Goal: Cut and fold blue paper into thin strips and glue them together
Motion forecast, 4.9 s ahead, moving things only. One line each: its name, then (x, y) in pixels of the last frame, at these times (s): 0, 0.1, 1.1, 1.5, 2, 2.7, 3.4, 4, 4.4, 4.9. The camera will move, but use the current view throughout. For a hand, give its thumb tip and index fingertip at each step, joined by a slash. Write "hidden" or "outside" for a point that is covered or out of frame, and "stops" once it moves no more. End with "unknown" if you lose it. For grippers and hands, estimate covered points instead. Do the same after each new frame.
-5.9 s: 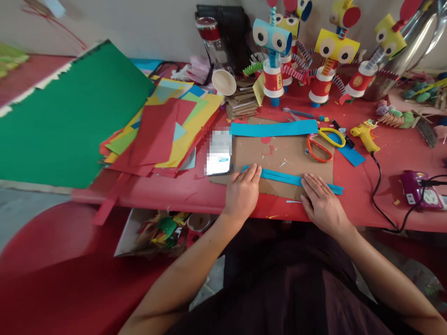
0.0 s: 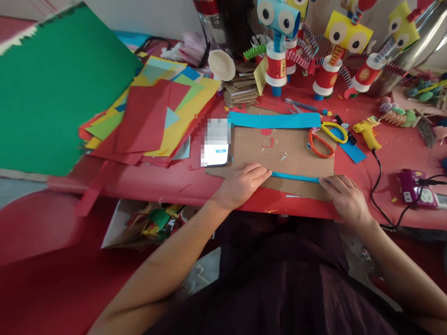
narrow folded blue paper strip: (288, 176) (287, 176) (312, 177) (312, 176) (284, 177) (283, 178) (275, 184) (288, 185) (283, 181) (283, 182)
left hand: (263, 176)/(272, 174) (257, 177)/(268, 173) (266, 187)/(266, 180) (264, 185)/(266, 180) (258, 175)/(264, 177) (262, 176)/(271, 180) (253, 177)/(258, 184) (282, 183)/(284, 188) (274, 181)/(278, 183) (271, 184)/(277, 186)
right hand: (335, 187)/(318, 182) (336, 188)/(318, 181) (240, 154)/(216, 149) (240, 149)/(221, 144) (278, 175)/(277, 177) (283, 177)/(278, 181) (315, 185)/(312, 194) (314, 186)/(312, 194) (291, 143)/(283, 144) (253, 127)/(233, 118)

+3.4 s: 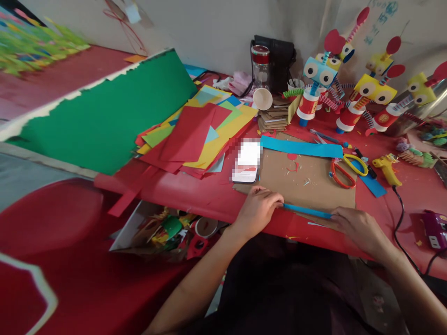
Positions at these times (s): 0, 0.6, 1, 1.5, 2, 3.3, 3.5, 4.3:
narrow folded blue paper strip: (297, 208) (310, 211) (305, 206) (305, 208) (264, 205) stops
left hand: (278, 199)/(281, 207) (304, 208)/(306, 214) (296, 205)/(299, 207) (293, 208)/(299, 210) (292, 208)/(297, 212) (289, 206)/(297, 204) stops
right hand: (336, 215)/(332, 223) (336, 216)/(332, 223) (318, 172)/(308, 171) (281, 153)/(266, 142) (272, 149)/(252, 142) (271, 154)/(252, 145) stops

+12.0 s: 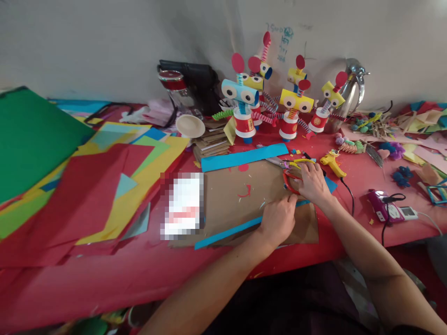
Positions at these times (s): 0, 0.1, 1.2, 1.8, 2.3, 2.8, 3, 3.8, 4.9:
narrow folded blue paper strip: (255, 222) (255, 222) (253, 223) (253, 225) (253, 224) (252, 224) (252, 224) (250, 229) (299, 186)
yellow hot glue gun: (332, 164) (332, 164) (338, 156) (333, 216) (332, 211) (332, 209) (339, 202) (341, 182) (350, 188)
left hand: (289, 205)/(293, 204) (289, 205)/(293, 205) (292, 203)/(295, 201) (292, 202)/(295, 200) (291, 203)/(296, 199) (292, 202)/(296, 201) (293, 202)/(295, 201) (288, 203)/(294, 205) (293, 191)/(294, 194)
right hand: (297, 178)/(295, 166) (297, 176)/(293, 166) (339, 168)/(340, 160) (322, 225)/(327, 230) (322, 218)/(328, 229) (322, 217)/(327, 225) (330, 207)/(332, 209) (338, 189)/(340, 178) (297, 185)/(301, 190)

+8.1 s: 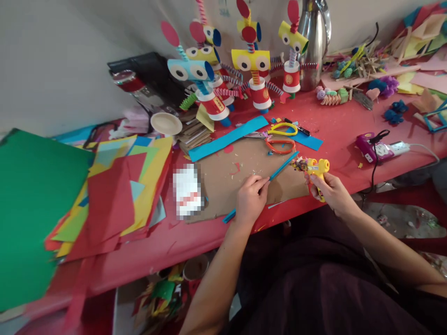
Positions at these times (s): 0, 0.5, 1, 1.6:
yellow hot glue gun: (316, 170) (309, 172) (297, 180) (313, 165)
right hand: (309, 174)/(308, 185) (301, 177)/(304, 187) (290, 185)/(302, 199) (302, 173)/(310, 186)

